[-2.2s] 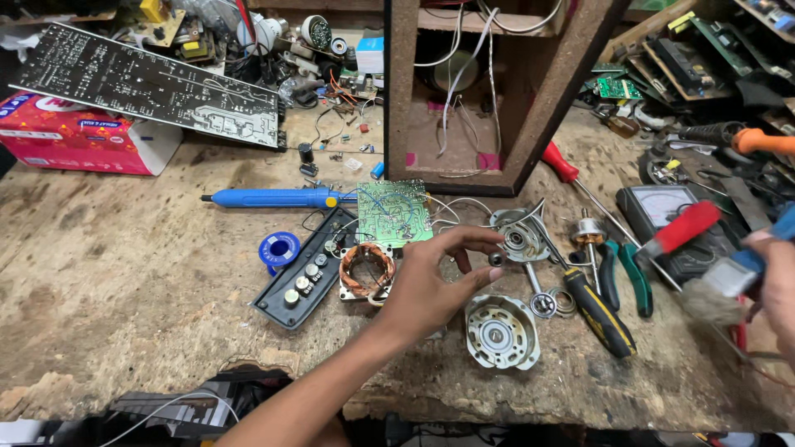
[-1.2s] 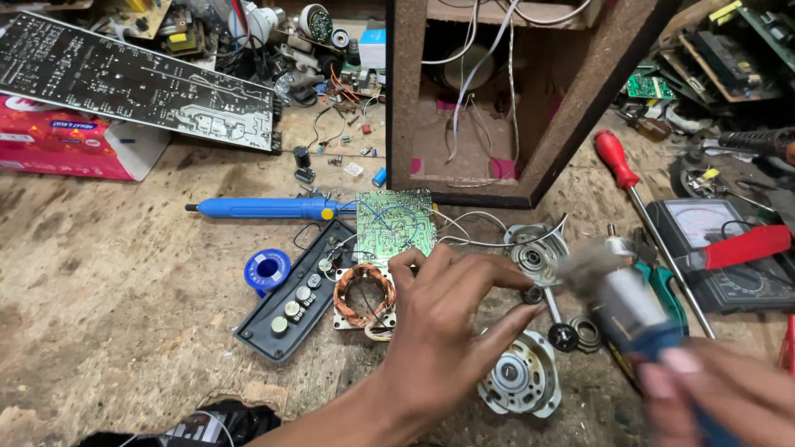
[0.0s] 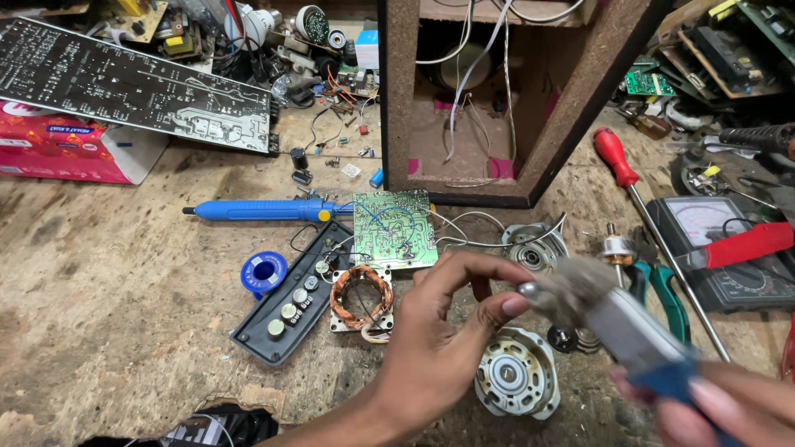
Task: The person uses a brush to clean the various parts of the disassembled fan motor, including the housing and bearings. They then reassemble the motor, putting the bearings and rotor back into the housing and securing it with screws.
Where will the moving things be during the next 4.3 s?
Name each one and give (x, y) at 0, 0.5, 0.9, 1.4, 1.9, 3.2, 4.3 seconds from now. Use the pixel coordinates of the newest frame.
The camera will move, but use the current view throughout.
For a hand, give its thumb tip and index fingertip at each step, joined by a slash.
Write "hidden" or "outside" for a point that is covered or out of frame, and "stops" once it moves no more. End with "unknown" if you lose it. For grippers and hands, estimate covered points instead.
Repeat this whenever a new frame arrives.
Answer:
blue-handled paintbrush: (652, 360) (692, 358) (636, 351) (619, 323) (619, 321) (624, 328) (687, 316)
small round metal bushing: (528, 291) (520, 279) (510, 279) (513, 273) (512, 277) (520, 287) hidden
left hand: (524, 300)/(524, 274) (523, 294)/(522, 252) (509, 286)/(519, 264) (517, 284)/(515, 257) (514, 293)/(509, 256) (520, 304)/(515, 272) (499, 346)/(493, 317)
right hand: (685, 384)/(634, 381) (708, 381)/(623, 385) (695, 393)/(615, 386) (699, 365)/(647, 372) (669, 381)/(636, 336) (635, 354)/(634, 345) (727, 336)/(708, 329)

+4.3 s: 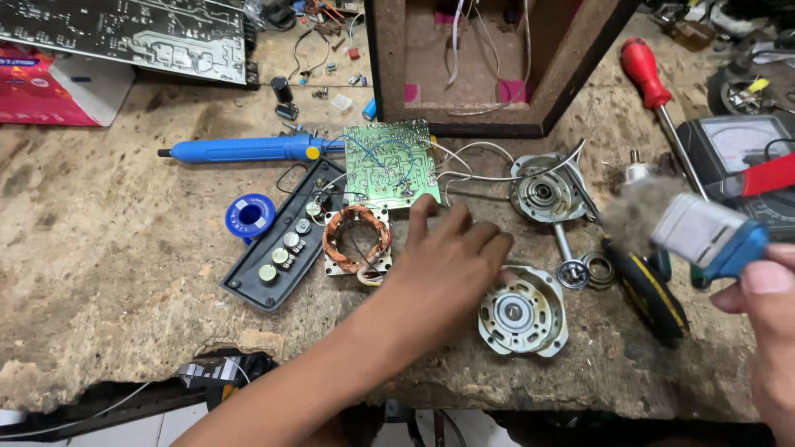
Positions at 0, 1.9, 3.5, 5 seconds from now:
blue-handled paintbrush: (720, 246) (747, 250) outside (660, 241)
silver motor housing cover: (522, 310) (527, 206) hidden (518, 300)
black star-shaped bearing retainer: (573, 274) (573, 274) (580, 273) (538, 203)
left hand: (505, 284)/(500, 254) (496, 198)/(514, 121) (574, 298)/(571, 259) (529, 243)/(526, 175)
right hand: (768, 266)/(743, 259) (780, 296)/(709, 325) outside/(789, 312) (679, 270)/(678, 284)

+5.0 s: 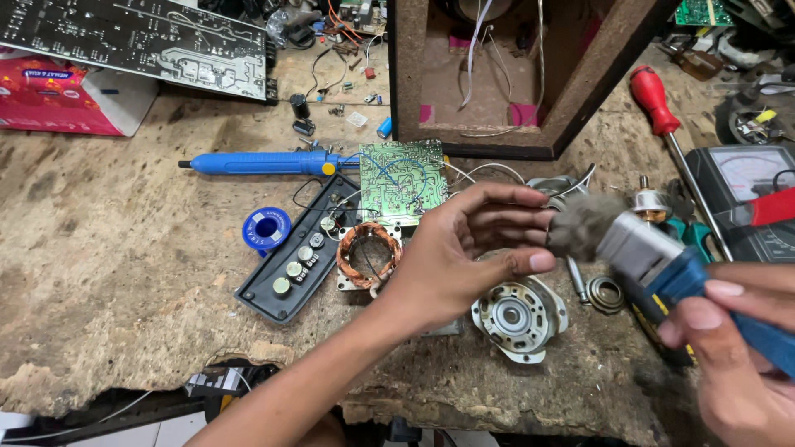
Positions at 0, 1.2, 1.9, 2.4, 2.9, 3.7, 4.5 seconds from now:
blue-handled paintbrush: (671, 271) (690, 293) (679, 282) (680, 296) (783, 299) (724, 319) (730, 312)
black star-shaped bearing retainer: (553, 231) (549, 256) (543, 257) (537, 268) hidden hidden hidden
metal bearing cap ring: (605, 294) (605, 294) (605, 294) (605, 294) (605, 294) (607, 302) (584, 288)
left hand: (545, 270)/(542, 204) (551, 283)/(553, 194) (553, 276)/(547, 194) (546, 286)/(550, 213) (477, 307)/(553, 255) (594, 360)/(604, 263) (578, 319)/(587, 254)
right hand: (689, 300)/(689, 314) (670, 313)/(684, 299) (692, 305)/(710, 288) (667, 286)/(665, 270) (719, 301)/(683, 277) (640, 291)/(636, 296) (768, 361)/(744, 304)

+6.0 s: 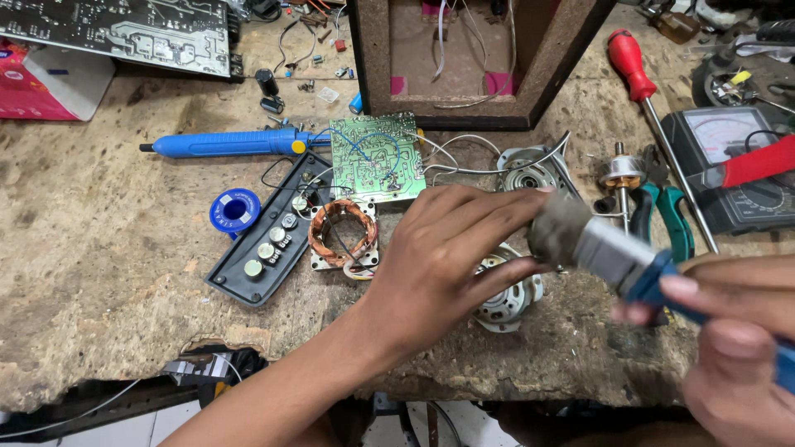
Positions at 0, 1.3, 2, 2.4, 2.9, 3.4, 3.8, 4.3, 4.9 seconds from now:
blue-handled paintbrush: (643, 273) (665, 222) (682, 232) (630, 246) (565, 276) (667, 221) (615, 269) (639, 235) (639, 235)
metal bearing cap ring: (542, 233) (534, 203) (526, 199) (510, 200) (479, 218) hidden hidden hidden (448, 194)
left hand: (538, 270)/(543, 200) (521, 221)/(540, 166) (516, 213)/(534, 164) (502, 219)/(520, 166) (481, 244)/(483, 184) (435, 230)/(472, 191) (429, 231)/(458, 188) (451, 219)/(456, 166) (450, 215)/(444, 156)
right hand: (676, 299)/(642, 302) (747, 289)/(697, 238) (747, 291)/(696, 240) (715, 281)/(672, 246) (571, 274)/(566, 252) (640, 218)/(639, 203) (601, 252)/(584, 234) (480, 306)/(474, 272) (518, 222)/(520, 206)

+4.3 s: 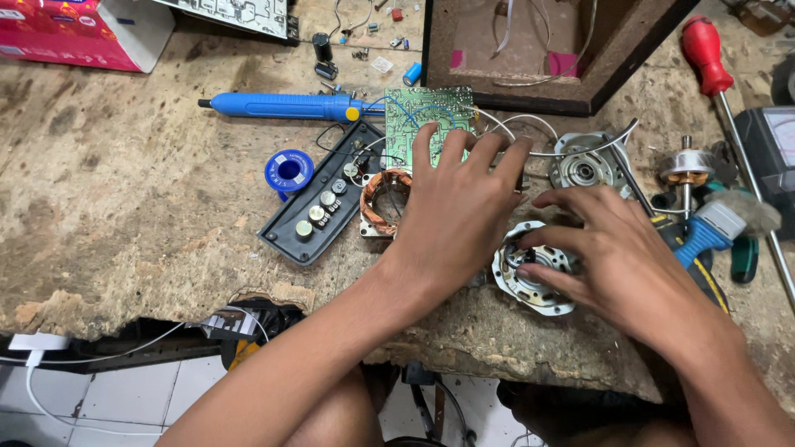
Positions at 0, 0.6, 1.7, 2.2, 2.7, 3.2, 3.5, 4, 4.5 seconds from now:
black star-shaped bearing retainer: (519, 255) hidden (542, 216) (542, 216) (542, 216) (545, 217) (549, 214) (554, 217) (548, 233)
metal bearing cap ring: hidden (512, 169) (509, 164) (509, 173) (512, 178) (518, 190) (523, 192) (544, 263) (541, 267)
left hand: (510, 195)/(525, 139) (510, 191)/(514, 129) (507, 187)/(507, 127) (508, 196)/(509, 134) (514, 201)/(515, 140) (520, 216)/(516, 159) (528, 222)/(525, 161) (539, 298)/(564, 246) (530, 293)/(559, 246)
right hand: (528, 287)/(525, 252) (578, 205)/(581, 189) (544, 299)/(534, 259) (568, 298)/(551, 263) (581, 277)/(562, 239) (576, 256)/(561, 217) (576, 259)/(551, 209) (568, 255)/(550, 208) (578, 243)/(579, 219)

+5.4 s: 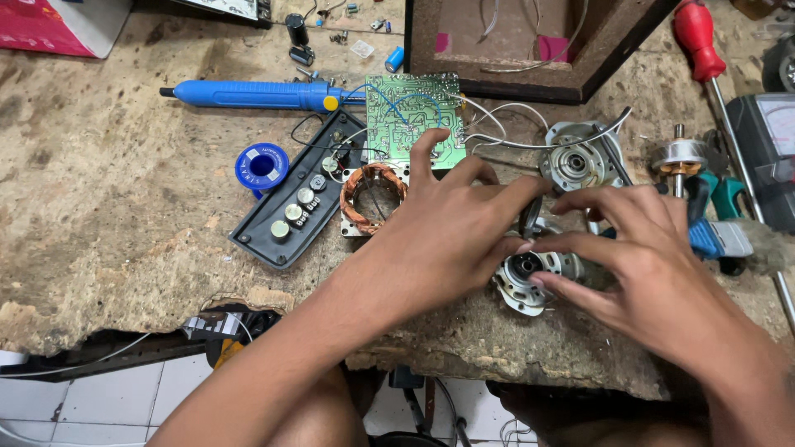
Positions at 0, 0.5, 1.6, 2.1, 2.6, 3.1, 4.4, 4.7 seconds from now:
metal bearing cap ring: (530, 216) (530, 218) (529, 219) (543, 232) (561, 249) (578, 227) (652, 201) (645, 204)
left hand: (518, 256)/(542, 201) (520, 257)/(538, 198) (518, 259)/(538, 200) (534, 269)/(548, 218) (545, 273)/(563, 217) (567, 257)/(556, 223) (539, 310)/(505, 299) (526, 329)/(539, 245)
right hand: (543, 302)/(533, 252) (541, 300)/(525, 251) (563, 311)/(530, 272) (595, 252)/(591, 228) (568, 277)/(575, 257) (602, 238)/(613, 197) (633, 229)/(663, 169) (627, 234)/(656, 174)

